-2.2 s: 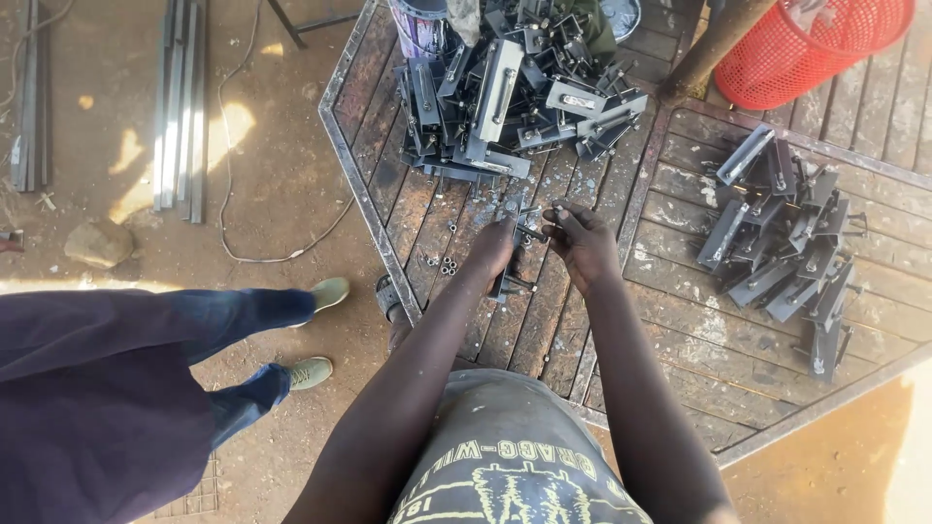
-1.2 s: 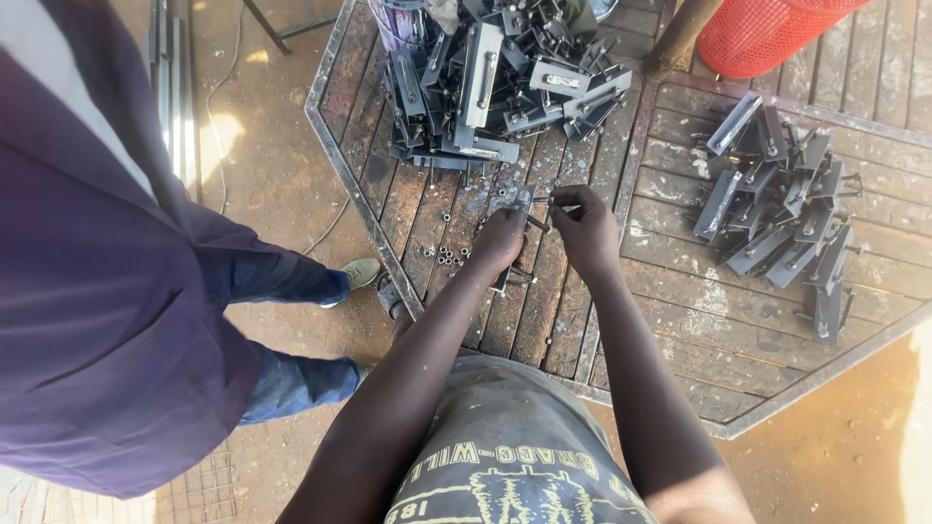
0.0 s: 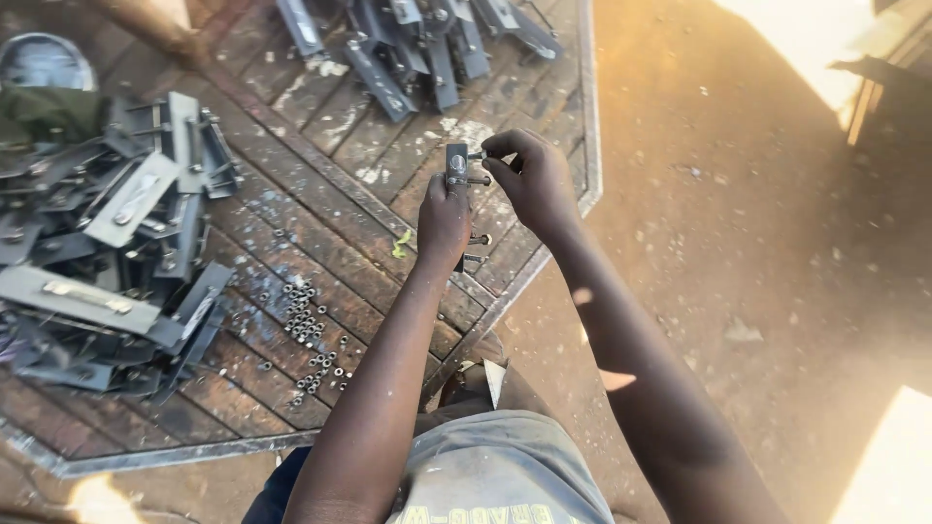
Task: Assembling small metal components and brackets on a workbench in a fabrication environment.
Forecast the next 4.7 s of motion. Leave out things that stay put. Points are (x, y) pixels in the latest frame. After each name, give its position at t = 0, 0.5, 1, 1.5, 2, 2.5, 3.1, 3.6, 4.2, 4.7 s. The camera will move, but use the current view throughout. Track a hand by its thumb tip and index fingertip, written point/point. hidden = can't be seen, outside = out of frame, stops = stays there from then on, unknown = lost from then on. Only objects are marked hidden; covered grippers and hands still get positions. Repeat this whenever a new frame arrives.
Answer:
grey metal angle bracket with bolts: (457, 196) (452, 223) (305, 283) (175, 342) (174, 341) (188, 339) (251, 327) (206, 306) (234, 293) (234, 294)
small steel hex nut: (484, 154) (479, 197) (321, 252) (282, 264) (238, 279) (187, 295) (206, 299) (220, 252) stops
left hand: (455, 171)/(464, 188) (453, 209)/(449, 220) (294, 278)/(304, 280) (159, 347)/(180, 335) (166, 344)/(177, 337) (173, 347)/(195, 334) (215, 323)/(247, 312) (193, 302)/(219, 304) (210, 292)/(241, 288) (203, 290)/(238, 288)
right hand: (486, 162)/(486, 147) (479, 207)/(479, 190) (322, 269)/(324, 244) (198, 306)/(198, 289) (192, 276)/(220, 275) (179, 285)/(187, 286) (218, 295)/(193, 298) (197, 236)/(252, 265) (229, 258)/(229, 239) (211, 250)/(248, 258)

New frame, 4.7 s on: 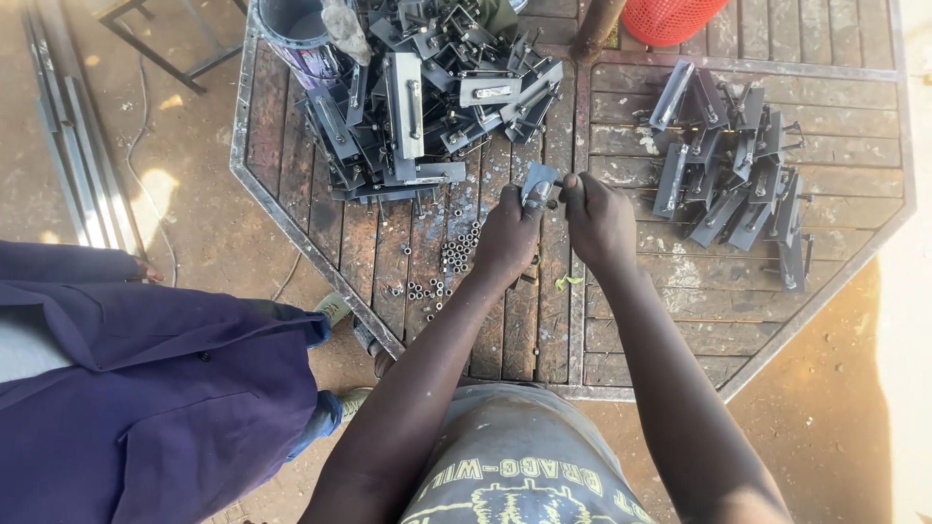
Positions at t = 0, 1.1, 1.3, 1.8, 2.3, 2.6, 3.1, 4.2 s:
grey metal angle bracket with bolts: (534, 207) (503, 209) (503, 210) (488, 206) (482, 194) stops
small steel hex nut: (562, 183) (528, 157) (514, 153) hidden hidden hidden hidden hidden
small steel hex nut: hidden hidden (582, 251) (538, 220) (524, 228) (525, 224) (525, 229) (517, 236)
left hand: (537, 189)/(529, 205) (500, 173)/(513, 191) (491, 175)/(504, 184) (470, 182)/(486, 185) (465, 166)/(474, 178) (462, 155)/(478, 173) (467, 158)/(481, 175) (463, 164)/(477, 180)
right hand: (570, 175)/(565, 198) (597, 221)/(594, 219) (577, 257)/(581, 233) (556, 228)/(544, 215) (532, 233)/(520, 216) (533, 234)/(525, 217) (527, 234)/(525, 225) (523, 238)/(526, 232)

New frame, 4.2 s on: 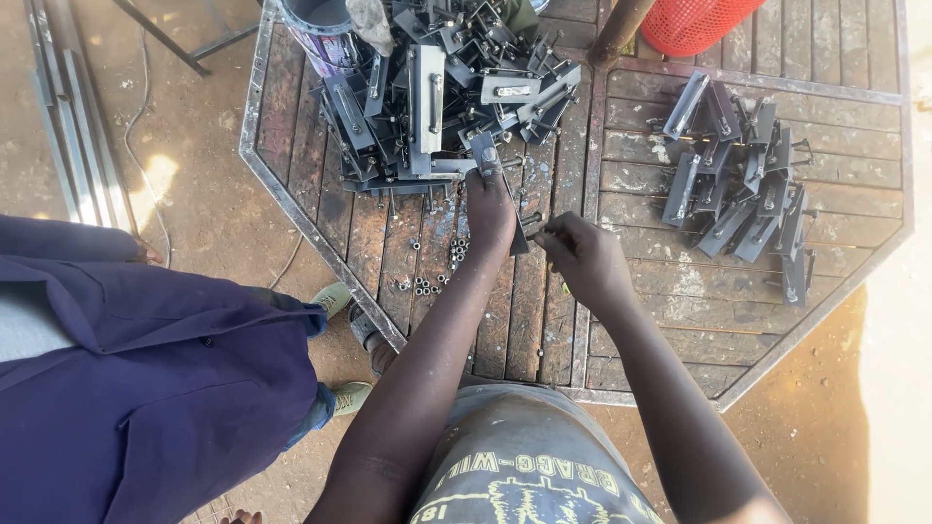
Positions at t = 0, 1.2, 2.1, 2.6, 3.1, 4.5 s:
grey metal angle bracket with bolts: (499, 194) (501, 198) (511, 176) (510, 26) (525, 33) (525, 33)
grey metal angle bracket with bolts: (680, 188) (680, 188) (680, 188) (680, 188) (683, 184) (498, 226)
left hand: (484, 162)/(495, 178) (496, 165)/(499, 180) (516, 138)/(494, 141) (522, 52)/(504, 44) (538, 171)/(534, 176) (504, 163)/(512, 191)
right hand: (543, 238)/(546, 233) (542, 247)/(546, 250) (549, 183)/(550, 179) (510, 57)/(530, 37) (653, 208)/(690, 214) (508, 247)/(496, 248)

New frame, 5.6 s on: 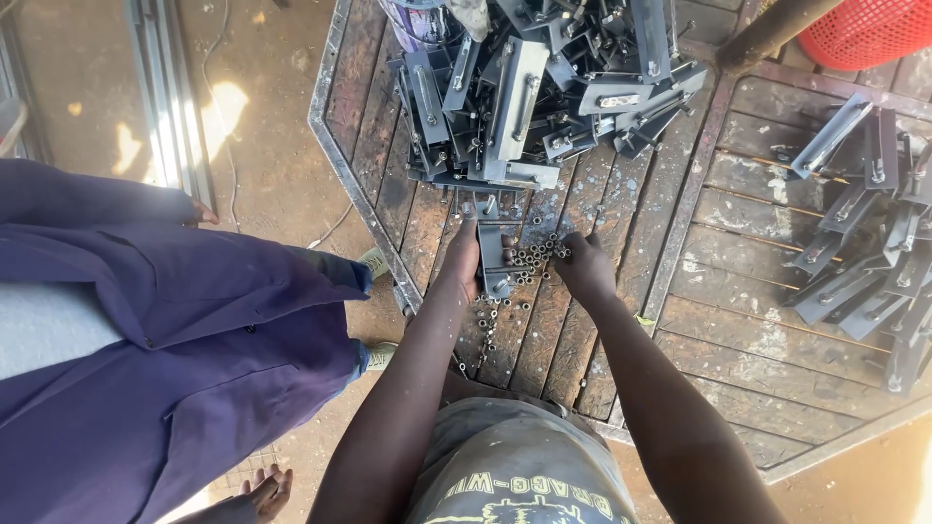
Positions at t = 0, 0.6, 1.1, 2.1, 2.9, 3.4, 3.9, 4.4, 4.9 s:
grey metal angle bracket with bolts: (492, 250) (506, 251) (543, 256) (571, 281) (590, 272) (579, 276) (572, 283) (580, 312) (584, 307)
small steel hex nut: hidden hidden (599, 265) (625, 300) (632, 304) (632, 313) (615, 322) (618, 329) (609, 320)
left hand: (471, 205)/(502, 228) (488, 218)/(514, 231) (511, 220)/(545, 226) (557, 226)/(574, 240) (587, 218)/(605, 241) (566, 221)/(575, 238) (563, 231)/(568, 244) (581, 252)/(601, 281) (588, 244)/(604, 278)
right hand: (558, 262)/(564, 246) (583, 250)/(584, 250) (600, 269)/(592, 257) (620, 307)/(631, 306) (643, 279)/(625, 300) (644, 299)/(616, 315) (622, 313)/(605, 336) (630, 312)/(603, 345) (613, 318)/(604, 334)

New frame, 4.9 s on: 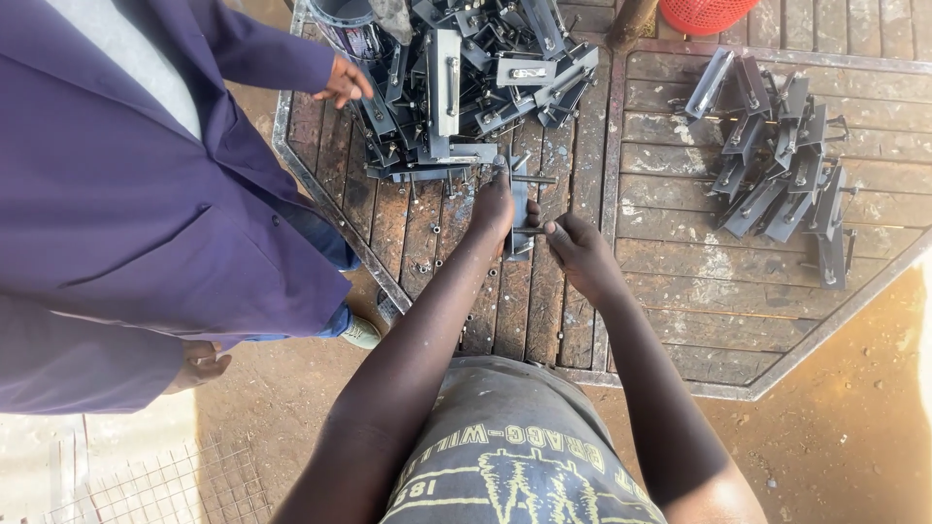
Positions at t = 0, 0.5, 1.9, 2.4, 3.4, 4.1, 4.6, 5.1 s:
grey metal angle bracket with bolts: (517, 207) (513, 202) (517, 202) (518, 205) (517, 212) (471, 196) (476, 185) (487, 189)
small steel hex nut: (548, 229) (555, 214) hidden hidden hidden (511, 212) (512, 208) (522, 216)
left hand: (515, 168)/(538, 201) (490, 170)/(517, 184) (504, 174)/(514, 188) (514, 171)/(526, 189) (510, 182)/(521, 194) (461, 159)/(475, 175) (469, 149)/(481, 168) (482, 161)/(499, 176)
right hand: (549, 225)/(547, 244) (576, 252)/(569, 241) (549, 229)/(560, 228) (557, 248)/(557, 234) (541, 251)/(543, 241) (487, 272)/(491, 261) (500, 234)/(501, 227) (525, 230)/(527, 229)

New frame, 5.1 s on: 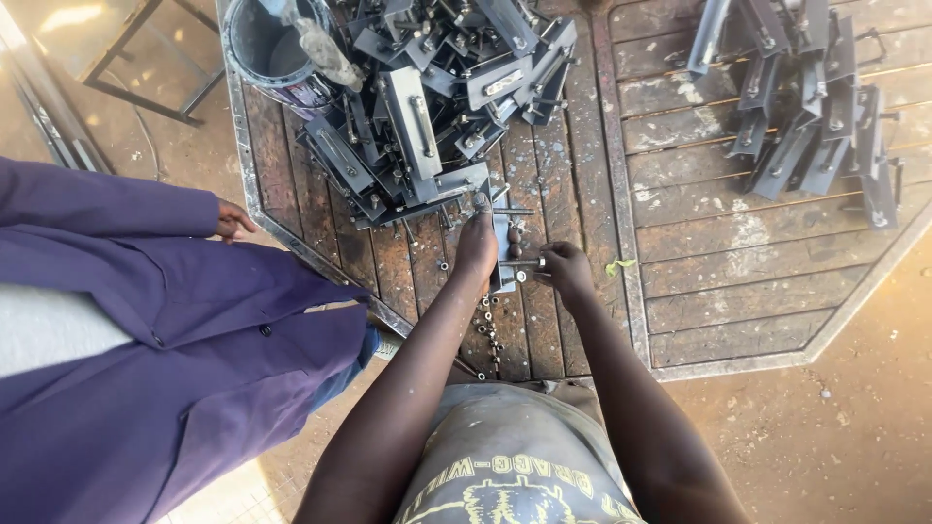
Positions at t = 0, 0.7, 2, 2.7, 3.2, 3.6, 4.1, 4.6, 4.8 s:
grey metal angle bracket with bolts: (497, 240) (515, 258) (537, 304) (557, 314) (555, 315) (556, 333) (556, 306) stops
small steel hex nut: (542, 262) (550, 301) (576, 346) (593, 362) (585, 361) (584, 384) (585, 352) stops
small steel hex nut: hidden (568, 246) (591, 299) (613, 315) (612, 316) (612, 320) (607, 302) stops
left hand: (484, 212)/(506, 222) (515, 220)/(534, 253) (528, 264)/(553, 290) (552, 266)/(577, 305) (560, 277)/(574, 307) (562, 288)/(584, 326) (560, 269)/(574, 296) stops
right hand: (543, 256)/(544, 250) (569, 253)/(569, 233) (589, 300)/(586, 299) (578, 316)/(593, 314) (599, 336)/(614, 311) (595, 341)/(606, 314) (633, 338)/(651, 323) (643, 309)/(648, 285) (622, 300)/(626, 279)

